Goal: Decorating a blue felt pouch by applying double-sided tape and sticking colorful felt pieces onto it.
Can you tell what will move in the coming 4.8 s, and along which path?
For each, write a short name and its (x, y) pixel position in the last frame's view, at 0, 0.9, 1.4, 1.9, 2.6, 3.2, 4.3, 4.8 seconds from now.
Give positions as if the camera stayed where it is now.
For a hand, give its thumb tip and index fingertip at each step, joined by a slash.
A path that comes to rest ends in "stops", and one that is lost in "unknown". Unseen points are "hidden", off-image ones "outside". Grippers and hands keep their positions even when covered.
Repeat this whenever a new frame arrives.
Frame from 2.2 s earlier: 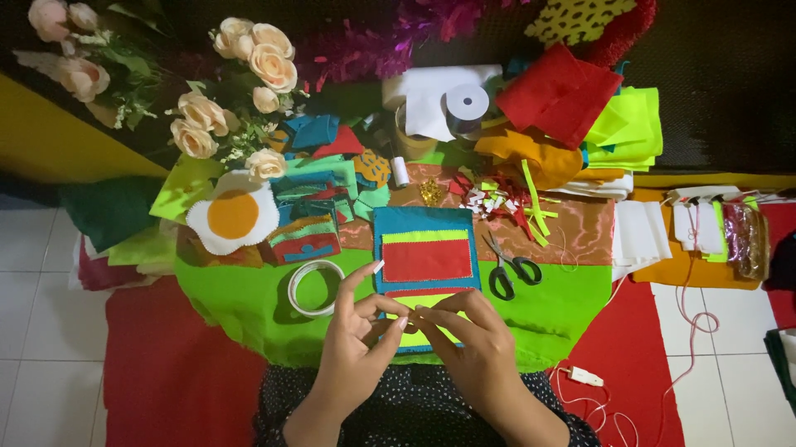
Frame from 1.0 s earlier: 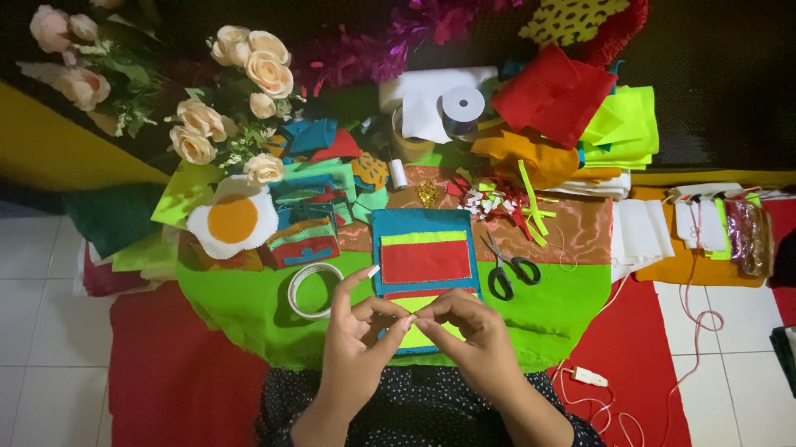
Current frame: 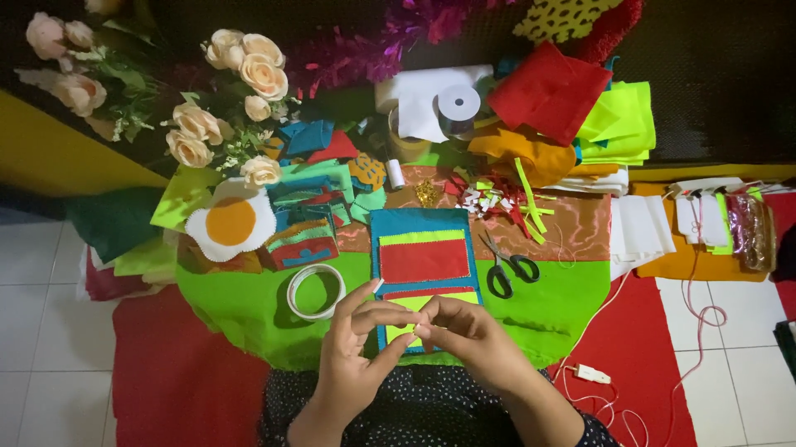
small gold ornament: (415, 328) (413, 336) (413, 341) (415, 341) (414, 343) (414, 344) (415, 347) (404, 346)
small strip of white double-sided tape: (378, 284) (376, 302) hidden hidden hidden hidden hidden (361, 290)
left hand: (413, 337)/(379, 278) (409, 347)/(372, 296) (413, 351)/(368, 309) (414, 352)/(372, 307) (412, 352)/(371, 308) (413, 354)/(371, 310) (414, 355)/(370, 308) (399, 355)/(359, 287)
right hand: (420, 331)/(418, 333) (421, 341)/(422, 337) (423, 352)/(420, 346) stops

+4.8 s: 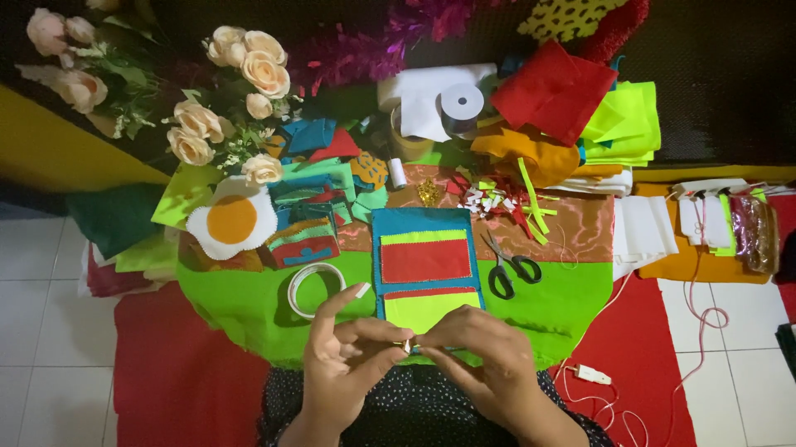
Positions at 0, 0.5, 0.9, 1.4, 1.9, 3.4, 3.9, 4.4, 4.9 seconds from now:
small gold ornament: (405, 345) (406, 345) (407, 343) (407, 343) (406, 343) (409, 337) (404, 328) (392, 307) (389, 301)
small strip of white double-sided tape: (362, 289) (376, 283) (375, 282) (375, 280) (375, 279) (374, 277) (369, 273) (360, 268) (374, 266)
left hand: (400, 354)/(360, 286) (404, 353)/(374, 280) (405, 351)/(374, 278) (405, 348)/(374, 277) (404, 346)/(375, 275) (404, 345)/(373, 274) (400, 339)/(368, 270) (384, 317)/(361, 267) (396, 309)/(374, 264)
right hand: (423, 357)/(425, 345) (423, 360)/(416, 347) (421, 357)/(416, 346) (419, 355)/(417, 345) (419, 355)/(417, 345) (420, 346)/(424, 335) (446, 315)/(445, 313) (503, 228)/(495, 231) (510, 235)/(514, 217)

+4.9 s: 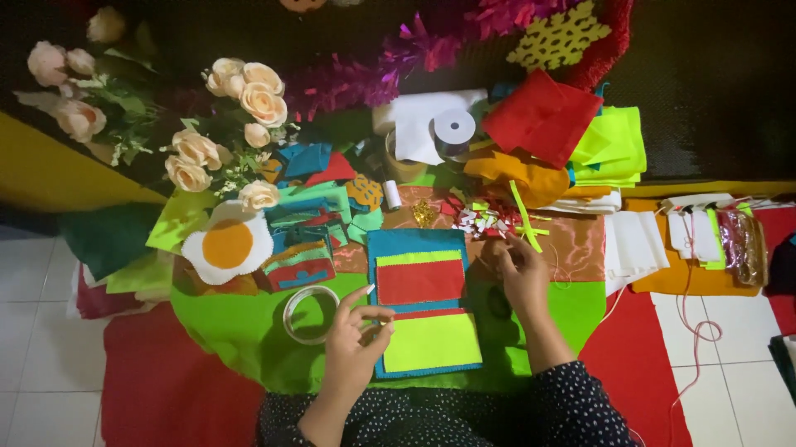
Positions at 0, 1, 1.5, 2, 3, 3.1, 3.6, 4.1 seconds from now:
small gold ornament: (384, 323) hidden hidden hidden hidden hidden hidden (424, 285)
small strip of white double-sided tape: (369, 288) (422, 259) stops
left hand: (392, 331)/(370, 286) (420, 291)/(423, 258) (423, 288)/(425, 255) (422, 289)/(424, 256) stops
right hand: (503, 255)/(507, 237) (435, 300)/(434, 293) (440, 301)/(436, 292) (440, 302)/(437, 290) (442, 311)/(427, 285) (436, 313)/(425, 285) stops

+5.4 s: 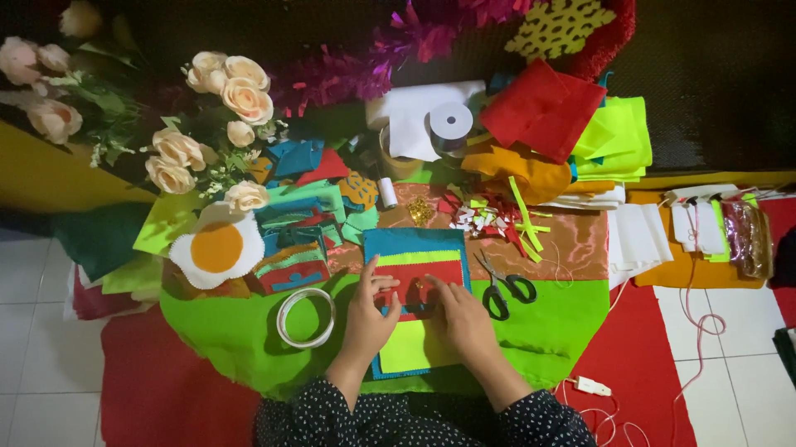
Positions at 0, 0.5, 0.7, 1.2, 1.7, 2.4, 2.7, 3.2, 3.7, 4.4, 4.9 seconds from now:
small gold ornament: hidden hidden hidden (422, 294) hidden hidden hidden (419, 275) stops
small strip of white double-sided tape: (376, 257) hidden hidden hidden hidden (366, 254) (361, 254) (347, 305) (344, 300) (372, 292) hidden
left hand: (395, 299)/(374, 255) (405, 304)/(404, 261) (403, 306)/(404, 262) (400, 305)/(400, 262) (402, 305)/(404, 262) (380, 291)/(366, 251) (378, 289)/(363, 253) (369, 342)/(345, 301) (384, 349)/(340, 298) (386, 359)/(370, 289) (390, 340)/(368, 289)
right hand: (433, 313)/(428, 275) (433, 305)/(424, 292) (437, 304)/(424, 288) (433, 306)/(421, 283) (435, 304)/(424, 289) (429, 306)/(417, 283) (427, 310)/(417, 290) (477, 330)/(476, 309) (475, 332)/(481, 307) (466, 299)/(485, 265) (455, 282)/(464, 260)

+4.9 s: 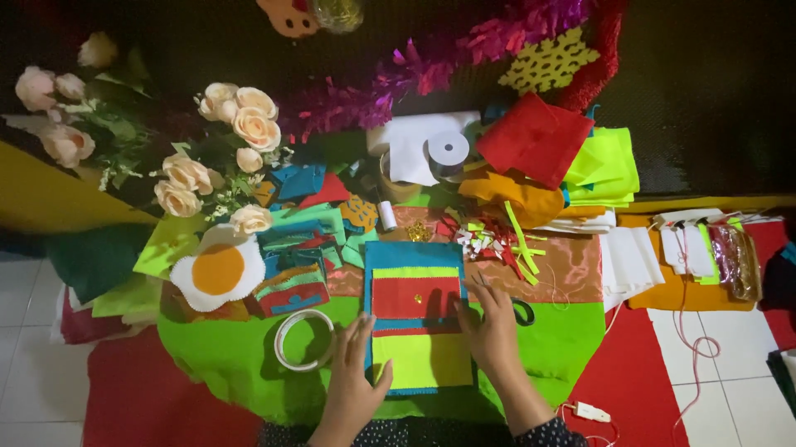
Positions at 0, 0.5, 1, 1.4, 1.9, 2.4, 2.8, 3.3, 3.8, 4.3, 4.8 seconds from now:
black-handled scissors: (512, 309) (512, 309) (512, 309) (512, 309) (512, 309) (512, 309) (512, 309) (512, 309) (494, 314) (488, 374) (400, 408)
small gold ornament: hidden hidden hidden hidden (433, 237) (437, 277) (435, 298) stops
small strip of white double-sided tape: hidden hidden hidden (373, 313) (372, 313) (370, 312) (369, 317) (373, 329) (379, 333) (382, 334) (389, 337)
left hand: (392, 364)/(370, 313) (391, 360)/(371, 313) (393, 360)/(373, 314) (393, 359)/(372, 311) (392, 359)/(373, 312) (390, 357)/(370, 309) (374, 350)/(371, 317) (368, 352)/(379, 331) (366, 354)/(382, 335) (361, 353)/(385, 335) (368, 361)/(390, 347)
right hand: (456, 306)/(464, 284) (431, 240)/(430, 232) (429, 238)/(433, 236) (435, 241)/(437, 236) (437, 246)/(438, 234) (445, 272)/(442, 267) (445, 308)/(440, 299) (482, 313)/(486, 299) (501, 327)/(516, 310) (486, 375)/(487, 353) (395, 408)/(418, 397)

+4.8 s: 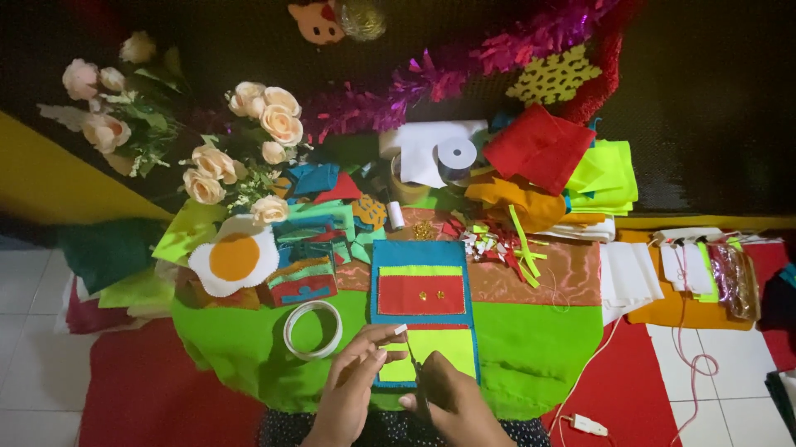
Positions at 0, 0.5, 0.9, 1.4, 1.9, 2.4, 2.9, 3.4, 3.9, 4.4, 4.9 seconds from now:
black-handled scissors: (419, 376) (414, 372) (413, 372) (424, 376) (445, 364) (430, 371) (428, 377) (406, 375) stops
left hand: (380, 350)/(401, 339) (386, 353)/(401, 331) (389, 354)/(400, 332) (388, 358)/(397, 333) (412, 377)/(423, 355) (408, 363)/(407, 343) (394, 349)/(403, 340) stops
right hand: (402, 401)/(425, 392) (399, 399)/(421, 388) (400, 402)/(423, 393) (411, 396)/(429, 379) (432, 358)/(445, 348) (427, 359)/(445, 349) (422, 371)/(433, 346) (403, 410)/(414, 398) stops

